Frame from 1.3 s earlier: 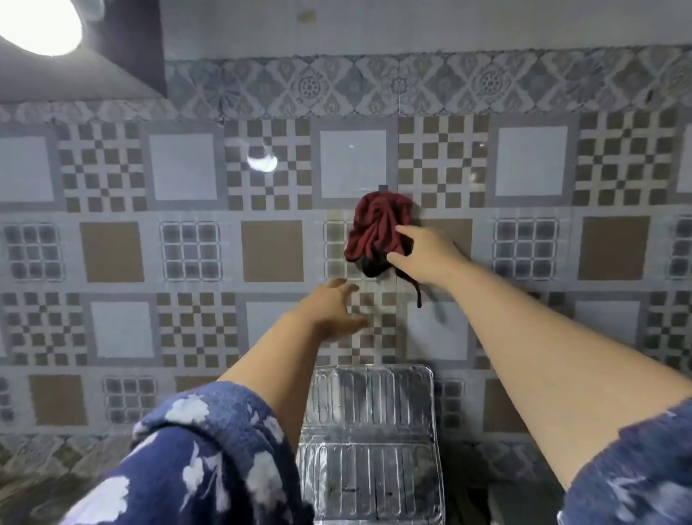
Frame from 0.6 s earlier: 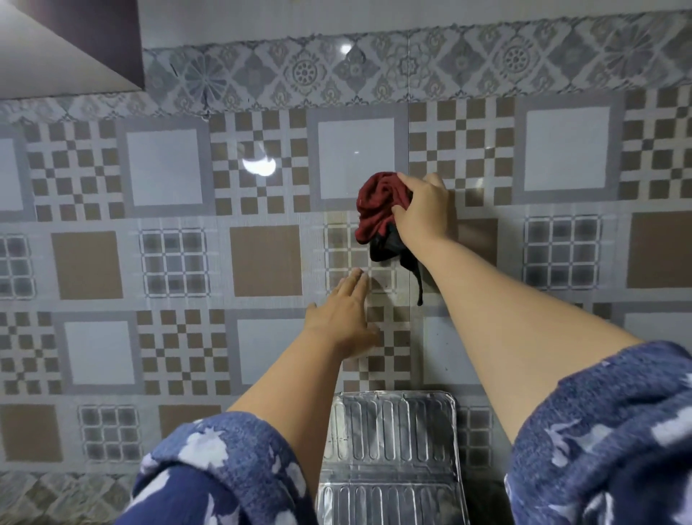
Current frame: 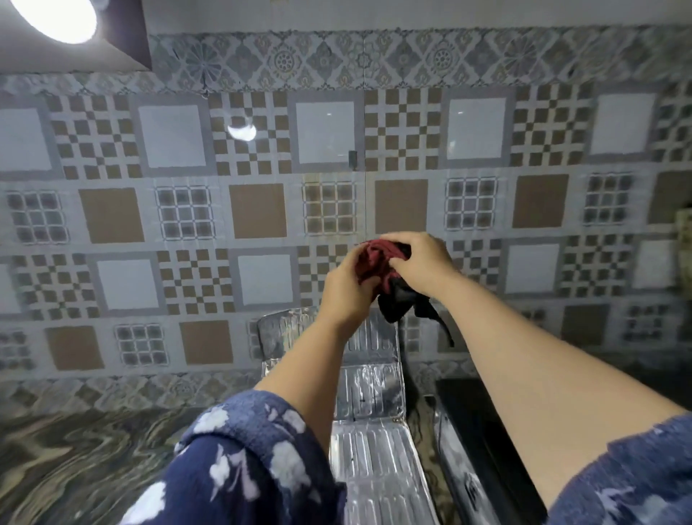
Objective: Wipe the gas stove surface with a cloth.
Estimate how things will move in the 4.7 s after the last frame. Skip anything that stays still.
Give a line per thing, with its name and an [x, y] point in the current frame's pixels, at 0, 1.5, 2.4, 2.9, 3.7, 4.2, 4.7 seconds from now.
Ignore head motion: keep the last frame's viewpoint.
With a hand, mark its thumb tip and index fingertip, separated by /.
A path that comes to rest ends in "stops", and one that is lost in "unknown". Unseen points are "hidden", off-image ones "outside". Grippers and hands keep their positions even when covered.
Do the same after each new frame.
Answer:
red and black cloth: [389, 275] outside outside outside outside outside outside
left hand: [371, 280]/[368, 244] outside outside outside outside outside outside
right hand: [395, 258]/[379, 236] outside outside outside outside outside outside

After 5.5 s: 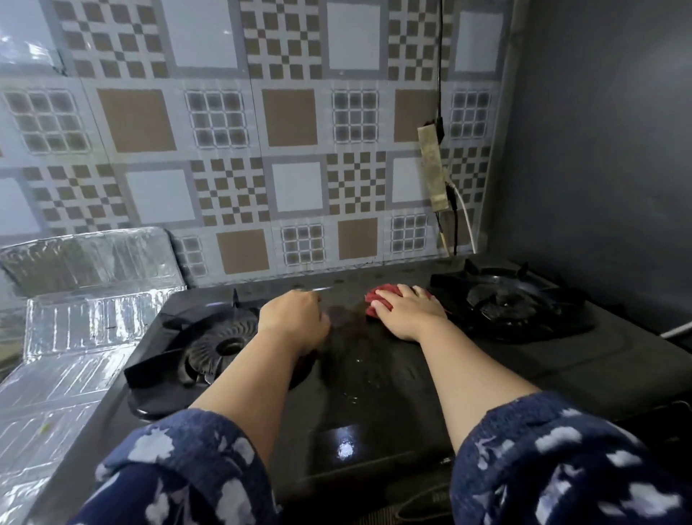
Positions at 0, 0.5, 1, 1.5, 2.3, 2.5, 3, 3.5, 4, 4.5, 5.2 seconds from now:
red and black cloth: [387, 300] [368, 334] [353, 344] [335, 309] [338, 275] [347, 274] [395, 274] [408, 269] [426, 265] [465, 258] [495, 228]
left hand: [327, 307]/[318, 300] [313, 303]/[303, 292] [313, 311]/[299, 297] [309, 299]/[300, 283] [333, 285]/[324, 284] [346, 290]/[334, 285] [377, 285]/[359, 277] [381, 290]/[360, 268] [417, 278]/[396, 257] [420, 287]/[400, 261] [419, 277]/[401, 265]
right hand: [376, 300]/[380, 289] [357, 311]/[349, 316] [310, 355]/[317, 327] [314, 313]/[313, 300] [330, 283]/[323, 271] [342, 281]/[333, 269] [379, 263]/[374, 254] [404, 275]/[389, 259] [414, 266]/[403, 259] [453, 261]/[448, 252] [482, 220]/[475, 216]

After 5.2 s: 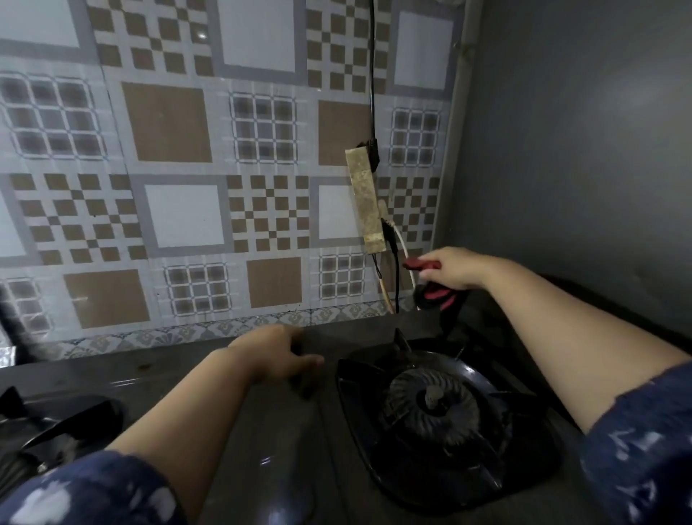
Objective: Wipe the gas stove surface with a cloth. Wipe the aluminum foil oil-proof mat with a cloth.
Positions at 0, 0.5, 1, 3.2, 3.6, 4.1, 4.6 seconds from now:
red and black cloth: [437, 286] [231, 356] [116, 360] outside hidden hidden hidden
aluminum foil mat: [5, 355] [5, 355] [5, 355] [5, 355] [5, 355] [5, 355] outside
left hand: [324, 360]/[309, 334] [165, 386]/[159, 358] outside outside unknown
right hand: [420, 275]/[413, 267] [208, 348]/[202, 319] [85, 380]/[96, 348] outside unknown

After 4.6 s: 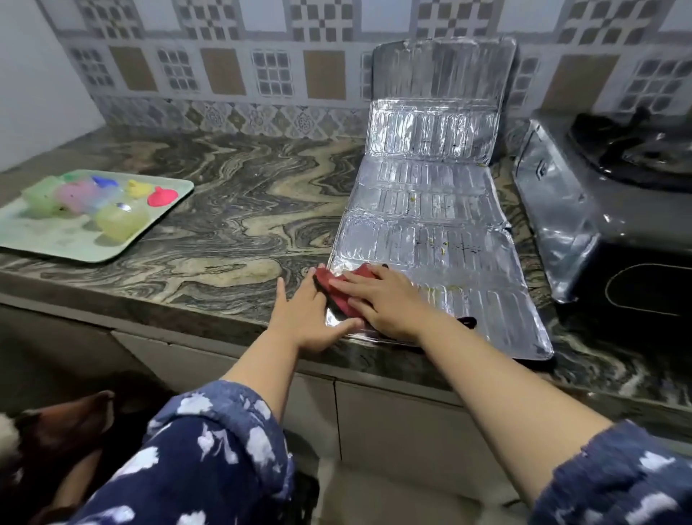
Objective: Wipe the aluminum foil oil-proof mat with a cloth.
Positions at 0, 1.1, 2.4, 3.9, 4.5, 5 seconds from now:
red and black cloth: [353, 288] [406, 267] [454, 224] [371, 215] [392, 193] [424, 190]
aluminum foil mat: [430, 217] [425, 212] [420, 220] [427, 218] [421, 217] [413, 219]
left hand: [364, 320]/[337, 271] [386, 296]/[363, 255] [392, 263]/[367, 231] [389, 235]/[355, 203] [384, 215]/[358, 194] [394, 213]/[376, 190]
right hand: [349, 297]/[329, 273] [403, 273]/[393, 260] [451, 226]/[449, 218] [374, 217]/[363, 210] [394, 179]/[388, 183] [421, 187]/[425, 183]

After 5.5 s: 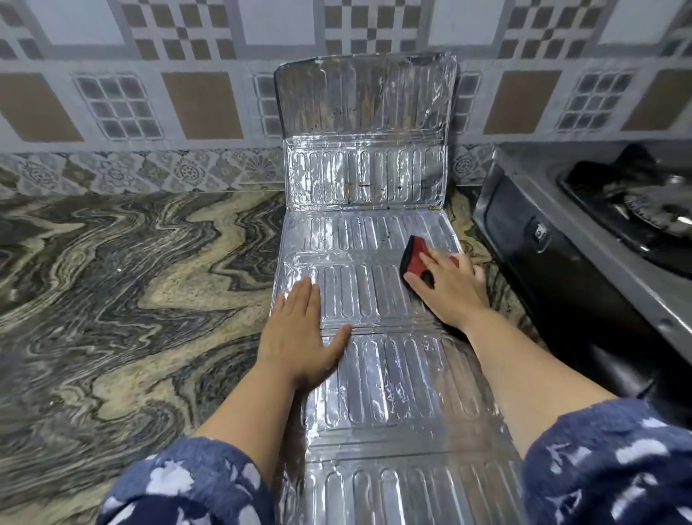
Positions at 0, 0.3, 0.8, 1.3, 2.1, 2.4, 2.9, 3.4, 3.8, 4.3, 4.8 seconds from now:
red and black cloth: [422, 263] [424, 291] [431, 351] [432, 364] [360, 304] [353, 280] [290, 290] [368, 271] [419, 317] [432, 341] [420, 405]
aluminum foil mat: [370, 294] [371, 330] [384, 423] [388, 423] [377, 387] [368, 377] [369, 378] [365, 375] [375, 390] [380, 428] outside
left hand: [348, 324]/[314, 279] [344, 361]/[308, 305] [359, 467]/[298, 360] [369, 389]/[324, 328] [360, 387]/[304, 305] [349, 381]/[292, 308] [348, 380]/[292, 307] [347, 380]/[291, 308] [353, 386]/[298, 304] [380, 389]/[320, 345] [367, 481]/[289, 397]
right hand: [408, 272]/[421, 253] [410, 304]/[422, 275] [426, 368]/[420, 331] [426, 393]/[402, 355] [361, 313]/[351, 295] [350, 289]/[341, 272] [295, 300]/[279, 286] [356, 286]/[360, 261] [406, 337]/[400, 302] [419, 370]/[410, 324] [404, 450]/[390, 385]

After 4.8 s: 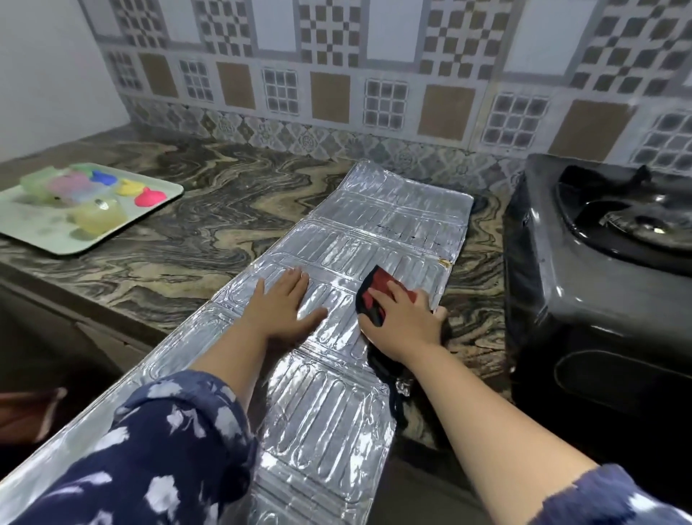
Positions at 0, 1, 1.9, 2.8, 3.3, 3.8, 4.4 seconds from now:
red and black cloth: [383, 300] [363, 273] [337, 227] [343, 221] [373, 247] [392, 242] [412, 221]
aluminum foil mat: [308, 363] [328, 317] [339, 299] [337, 296] [338, 298] [343, 297] [348, 289]
left hand: [328, 313]/[308, 270] [340, 260]/[323, 233] [331, 245]/[306, 217] [329, 241]/[302, 219] [328, 239]/[327, 224] [365, 246]/[361, 224] [367, 235]/[357, 210]
right hand: [359, 314]/[370, 285] [353, 273]/[355, 259] [335, 222]/[326, 214] [338, 221]/[335, 212] [366, 248]/[365, 235] [390, 247]/[386, 233] [406, 220]/[404, 213]

